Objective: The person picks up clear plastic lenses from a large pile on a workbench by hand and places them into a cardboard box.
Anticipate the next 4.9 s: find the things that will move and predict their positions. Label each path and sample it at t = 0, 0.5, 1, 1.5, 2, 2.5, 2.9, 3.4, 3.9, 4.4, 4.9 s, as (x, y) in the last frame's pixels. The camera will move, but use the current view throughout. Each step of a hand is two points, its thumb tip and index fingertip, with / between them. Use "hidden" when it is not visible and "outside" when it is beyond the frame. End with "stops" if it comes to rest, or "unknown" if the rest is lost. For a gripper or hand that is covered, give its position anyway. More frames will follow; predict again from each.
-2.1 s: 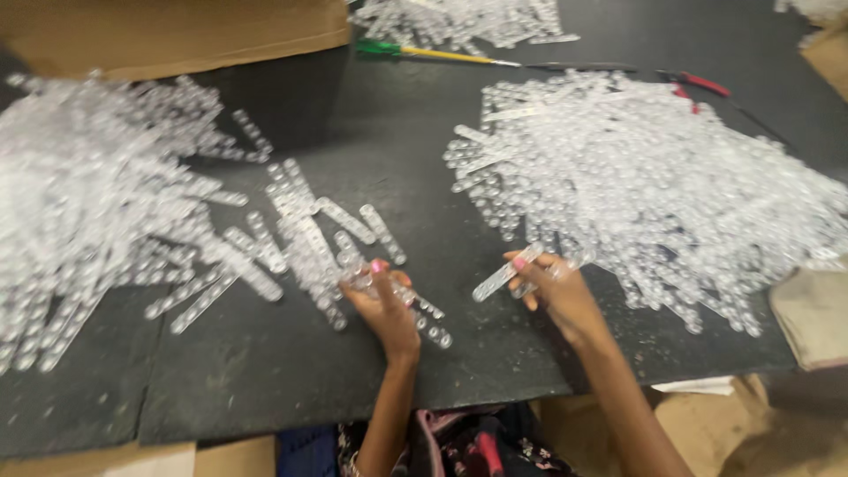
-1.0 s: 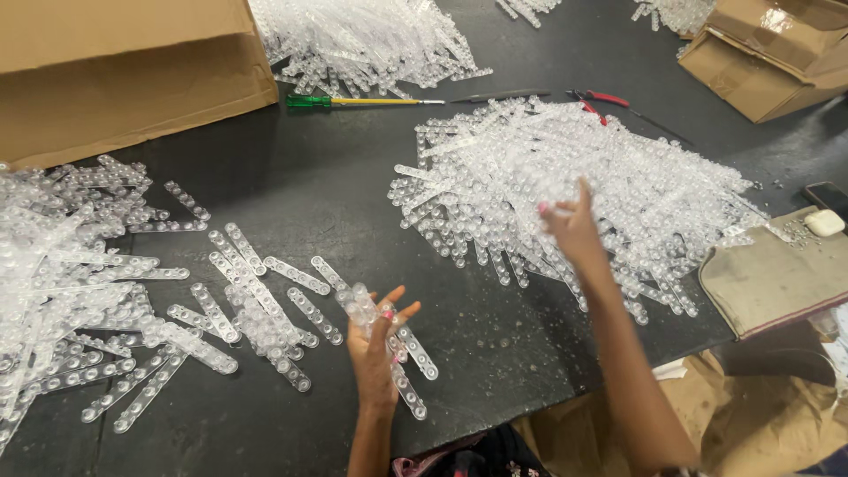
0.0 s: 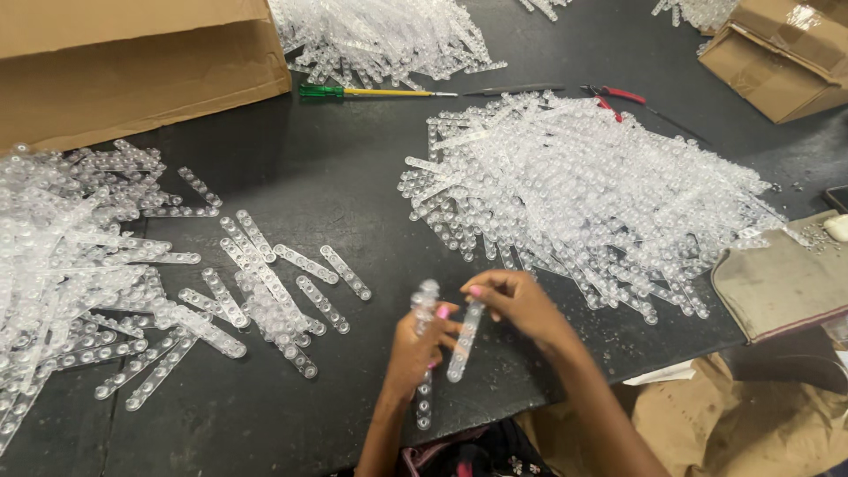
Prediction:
bunch of clear lens strips: (424, 338) (420, 338) (427, 358) (407, 326) (426, 331) (426, 352) (414, 397) (390, 328) hidden hidden hidden
clear plastic lens strip: (465, 341) (498, 257) hidden hidden hidden hidden hidden hidden hidden hidden hidden
clear plastic lens strip: hidden hidden (451, 298) (503, 247) hidden hidden hidden hidden hidden hidden hidden
clear plastic lens strip: hidden hidden hidden hidden (439, 288) (462, 296) (556, 223) hidden hidden hidden hidden
clear plastic lens strip: (346, 272) (346, 272) (346, 272) (346, 272) (346, 272) (346, 272) (346, 272) (346, 272) (346, 272) (324, 304) (421, 301)
bunch of clear lens strips: (274, 310) (274, 310) (274, 310) (274, 310) (274, 310) (274, 310) (274, 310) (274, 310) (261, 318) (258, 309) (323, 324)
left hand: (445, 310)/(454, 310) (397, 299)/(434, 321) (443, 314)/(453, 323) (401, 301)/(423, 305) (428, 305)/(449, 317) (447, 315)/(460, 332) (429, 307)/(443, 307) (342, 315)/(353, 303) (312, 320)/(224, 326) (301, 318)/(266, 297) (346, 340)/(326, 311)
right hand: (471, 291)/(466, 296) (501, 263)/(501, 252) (462, 276)/(458, 265) (533, 226)/(531, 225) (452, 297)/(446, 270) (495, 284)/(498, 253) (554, 216)/(556, 199) (426, 339)/(409, 322) (469, 226)/(469, 205) (324, 317)/(315, 294) (430, 309)/(421, 303)

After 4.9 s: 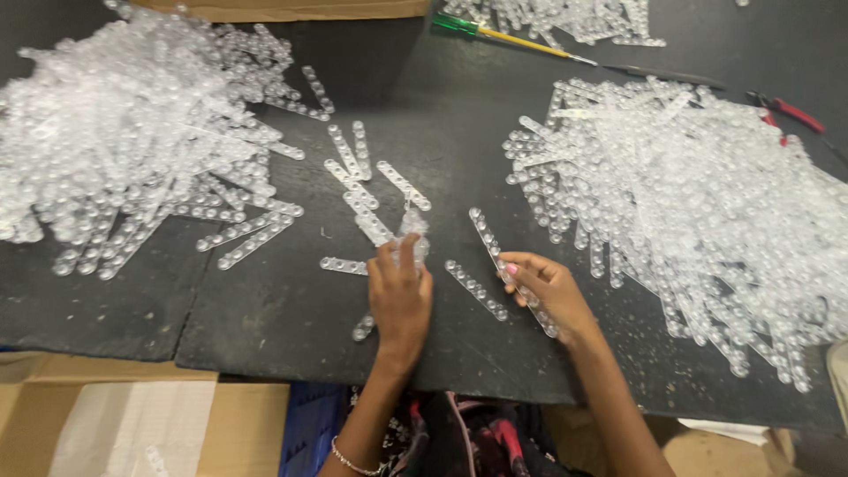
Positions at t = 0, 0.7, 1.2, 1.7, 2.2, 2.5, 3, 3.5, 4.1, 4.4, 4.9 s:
clear plastic lens strip: (476, 290) (476, 290) (472, 287) (680, 229) hidden hidden hidden hidden hidden hidden hidden
bunch of clear lens strips: (408, 245) (413, 237) (409, 246) (376, 207) (449, 260) (443, 265) (449, 275) (473, 261) (498, 290) (488, 284) (498, 292)
clear plastic lens strip: hidden hidden hidden hidden (497, 246) (500, 256) (705, 228) hidden hidden hidden hidden
clear plastic lens strip: hidden hidden hidden hidden hidden hidden hidden hidden (537, 278) (595, 254) hidden
clear plastic lens strip: hidden hidden hidden hidden hidden hidden hidden hidden hidden (506, 265) (527, 290)
left hand: (422, 268)/(414, 234) (426, 262)/(412, 242) (420, 261)/(406, 242) (371, 214)/(369, 196) (441, 250)/(459, 233) (436, 256)/(445, 241) (456, 269)/(461, 252) (489, 266)/(484, 248) (527, 298)/(526, 274) (502, 277)/(500, 261) (520, 274)/(527, 276)
right hand: (510, 269)/(500, 261) (741, 197)/(765, 179) (477, 303)/(489, 286) (682, 211)/(686, 208) (519, 253)/(515, 222) (517, 256)/(511, 247) (722, 212)/(722, 215) (533, 279)/(527, 271) (565, 272)/(553, 251) (608, 248)/(615, 224) (547, 275)/(542, 253)

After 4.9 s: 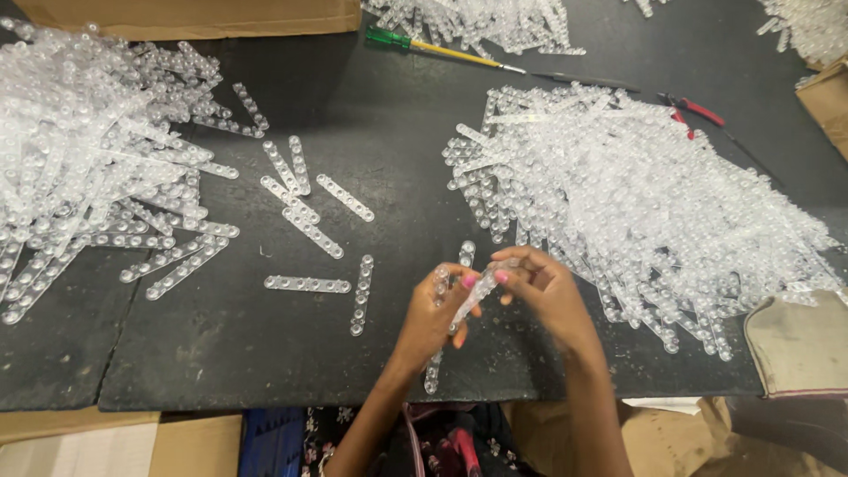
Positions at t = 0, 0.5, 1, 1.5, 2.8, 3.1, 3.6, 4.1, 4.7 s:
bunch of clear lens strips: (448, 298) (442, 295) (447, 298) (474, 308) (425, 304) (452, 274) hidden hidden hidden
clear plastic lens strip: (346, 197) (346, 197) (346, 197) (346, 197) (346, 197) (346, 197) (346, 197) (357, 203) (415, 277)
clear plastic lens strip: (307, 284) (307, 284) (307, 284) (307, 284) (307, 284) (307, 284) (314, 285) (253, 293) hidden
clear plastic lens strip: (362, 294) (362, 294) (362, 294) (362, 294) (362, 294) (362, 294) (365, 287) (292, 299) hidden
small bunch of clear lens strips: (295, 200) (295, 200) (295, 200) (295, 200) (295, 200) (295, 200) (295, 200) (294, 193) (360, 278)
left hand: (469, 278)/(476, 280) (454, 271)/(456, 269) (465, 280)/(467, 279) (498, 292)/(481, 251) (411, 260)/(423, 253) (424, 261)/(420, 244) (372, 291)/(332, 265) (307, 300)/(289, 301) (370, 281)/(329, 231)
right hand: (495, 278)/(490, 257) (631, 211)/(696, 191) (502, 280)/(488, 270) (540, 269)/(539, 238) (540, 254)/(569, 228) (484, 296)/(468, 291) (411, 235)/(428, 199) (280, 210)/(281, 174) (418, 298)/(425, 269)

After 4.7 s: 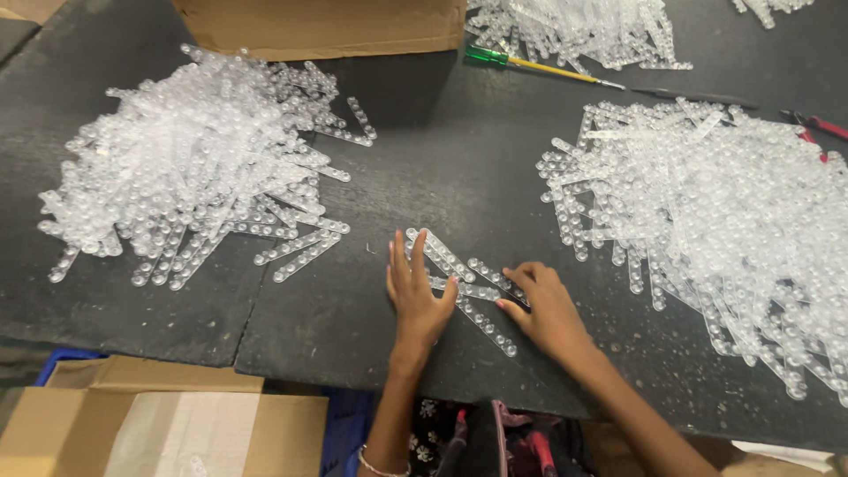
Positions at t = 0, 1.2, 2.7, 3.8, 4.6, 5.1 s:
small bunch of clear lens strips: (448, 274) (434, 269) (404, 272) (406, 272) (414, 272) (511, 303)
clear plastic lens strip: hidden hidden (488, 315) (541, 287) hidden hidden
clear plastic lens strip: hidden (438, 252) (438, 252) (438, 252) (599, 236) hidden
left hand: (455, 279)/(421, 230) (411, 249)/(391, 230) (411, 286)/(396, 276) (414, 289)/(393, 276) (419, 288)/(397, 276) (518, 303)/(507, 288)
right hand: (500, 299)/(507, 272) (460, 276)/(466, 258) (656, 245)/(656, 246) (561, 309)/(569, 294) (588, 232)/(606, 222) (541, 278)/(534, 260)

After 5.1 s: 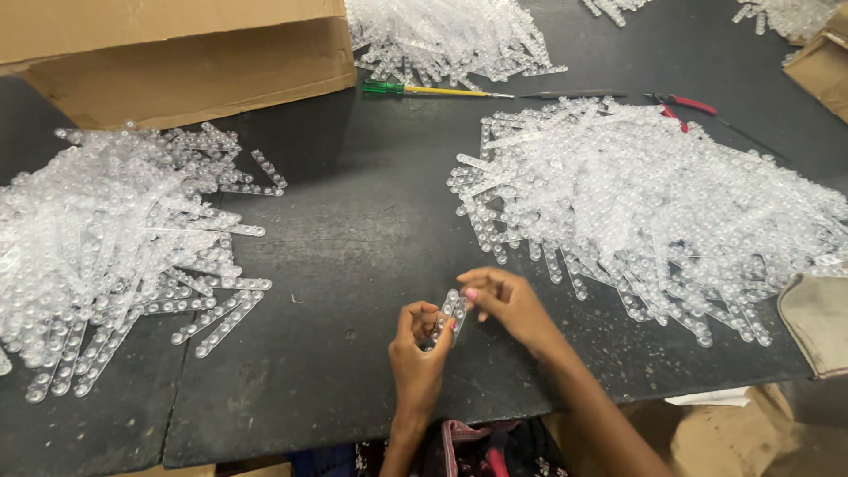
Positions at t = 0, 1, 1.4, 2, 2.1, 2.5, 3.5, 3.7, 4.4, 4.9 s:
small bunch of clear lens strips: (447, 322) (493, 252) hidden hidden hidden hidden hidden hidden hidden hidden
heap of clear lens strips: hidden hidden hidden (134, 236) (126, 234) (185, 251) (304, 285) stops
left hand: (449, 323)/(435, 310) (449, 291)/(421, 272) (152, 360)/(70, 378) (94, 362)/outside (92, 361)/outside (98, 358)/outside (120, 359)/(48, 378) (116, 358)/(42, 376) (125, 359)/(79, 360) (400, 241)/(400, 232)
right hand: (466, 293)/(458, 276) (509, 279)/(495, 271) (509, 226)/(519, 200) (101, 248)/(84, 211) (89, 247)/(71, 207) (142, 247)/(130, 226) (255, 188)/(257, 167) (257, 195)/(255, 173) (427, 299)/(405, 277) (437, 278)/(427, 276)

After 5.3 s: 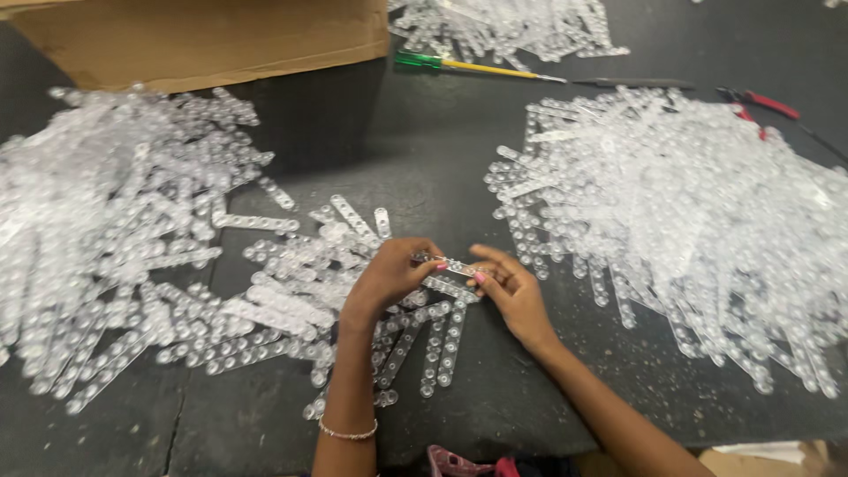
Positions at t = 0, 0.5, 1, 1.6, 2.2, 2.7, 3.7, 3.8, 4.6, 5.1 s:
clear plastic lens strip: (454, 266) (604, 176) hidden hidden hidden hidden hidden hidden hidden hidden
clear plastic lens strip: hidden hidden (467, 251) (484, 236) (479, 236) (494, 220) hidden hidden hidden hidden
clear plastic lens strip: hidden (451, 284) (451, 284) (451, 284) (449, 284) (452, 277) (511, 213) (595, 191) hidden hidden
clear plastic lens strip: hidden hidden hidden hidden hidden hidden (456, 276) (456, 276) (461, 274) (607, 200)
left hand: (446, 265)/(441, 261) (438, 289)/(435, 275) (428, 268)/(425, 251) (430, 267)/(426, 253) (441, 297)/(433, 273) (438, 275)/(433, 268) (462, 271)/(453, 247) (449, 280)/(442, 256) (457, 253)/(453, 247) (448, 316)/(434, 304)
right hand: (482, 273)/(475, 252) (604, 181)/(598, 173) (489, 252)/(485, 242) (502, 242)/(499, 232) (494, 243)/(495, 233) (517, 232)/(513, 220) (544, 218)/(536, 216) (612, 190)/(608, 180) (469, 291)/(463, 264) (581, 201)/(598, 184)

